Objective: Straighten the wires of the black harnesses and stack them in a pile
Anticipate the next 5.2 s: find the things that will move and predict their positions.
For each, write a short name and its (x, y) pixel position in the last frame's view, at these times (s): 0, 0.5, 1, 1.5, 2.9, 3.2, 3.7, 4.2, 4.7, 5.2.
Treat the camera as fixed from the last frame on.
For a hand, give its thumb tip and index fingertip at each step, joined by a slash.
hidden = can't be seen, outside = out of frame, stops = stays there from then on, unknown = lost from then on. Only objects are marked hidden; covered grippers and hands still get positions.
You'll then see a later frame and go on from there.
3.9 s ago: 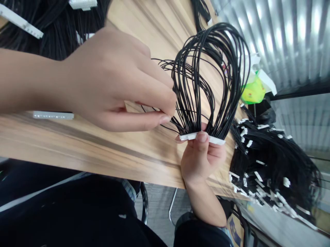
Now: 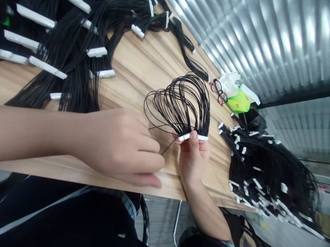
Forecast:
black wire harness with white connectors: (183, 104) (189, 106) (186, 107) (187, 105) (179, 105) (180, 104) (180, 104) (179, 102) (183, 105) (176, 106)
left hand: (158, 179)/(137, 161) (162, 137)/(153, 133) unknown
right hand: (193, 129)/(186, 132) (188, 134)/(187, 131) (187, 140)/(184, 136) (185, 144)/(181, 138) (174, 138)/(172, 134) (176, 139)/(173, 134) (176, 137)/(173, 135) (177, 135)/(174, 135) (188, 134)/(186, 134) (179, 139)/(176, 135)

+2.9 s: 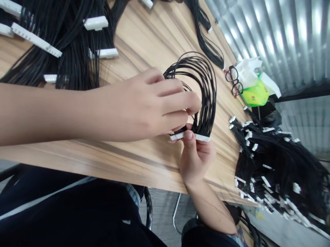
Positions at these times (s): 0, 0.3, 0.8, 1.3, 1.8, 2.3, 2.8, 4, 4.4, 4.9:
left hand: (173, 118)/(174, 118) (176, 120)/(167, 124) (182, 126)/(172, 128) (178, 143)/(164, 132) (177, 162)/(156, 151) unknown
right hand: (184, 131)/(183, 127) (187, 132)/(184, 127) (187, 130)/(182, 128) (189, 128)/(184, 128) (201, 127)/(197, 127) (191, 132)/(187, 128) (187, 132)/(180, 129) (192, 128)/(189, 126) (195, 127)/(192, 125) (190, 128)/(188, 125)

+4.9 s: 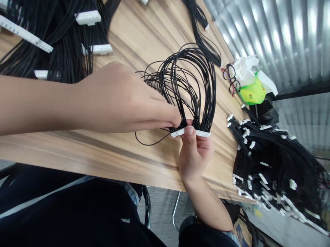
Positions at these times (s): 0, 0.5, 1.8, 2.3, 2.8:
right hand: (186, 126)/(184, 122) (181, 123)/(178, 121) (183, 125)/(178, 122) stops

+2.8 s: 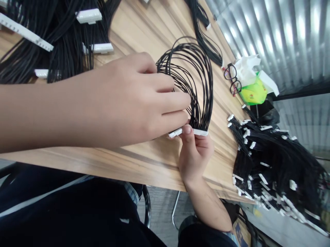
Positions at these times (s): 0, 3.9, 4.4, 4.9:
black wire harness with white connectors: (187, 84) (181, 90) (185, 92) (182, 92)
right hand: (183, 124)/(177, 123) (190, 120)/(184, 121) (193, 124)/(186, 123) (183, 124)/(176, 125)

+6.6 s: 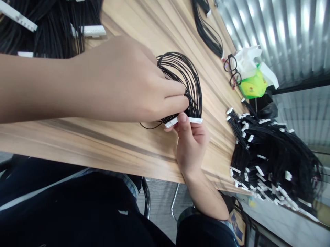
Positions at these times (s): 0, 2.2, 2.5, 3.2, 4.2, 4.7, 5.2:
black wire harness with white connectors: (179, 84) (172, 81) (170, 89) (219, 83) (312, 159) hidden hidden
left hand: (165, 78)/(158, 98) (169, 143)/(151, 131) unknown
right hand: (180, 112)/(170, 121) (186, 110)/(178, 111) (171, 115)/(165, 124) (211, 113)/(195, 125) (317, 202)/(301, 194) unknown

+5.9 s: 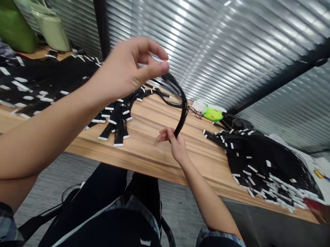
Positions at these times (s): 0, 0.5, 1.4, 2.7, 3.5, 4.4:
black wire harness with white connectors: (181, 97) (170, 121) (154, 114) (158, 112) (160, 113) (163, 112)
left hand: (172, 74)/(167, 70) (166, 124)/(176, 128) (158, 122)/(166, 119) (151, 113)/(156, 122) (148, 112)/(152, 128) (154, 145)/(146, 143)
right hand: (166, 126)/(158, 131) (166, 123)/(161, 142) (163, 125)/(154, 133) (167, 129)/(161, 139) (166, 132)/(162, 140) (171, 127)/(168, 134)

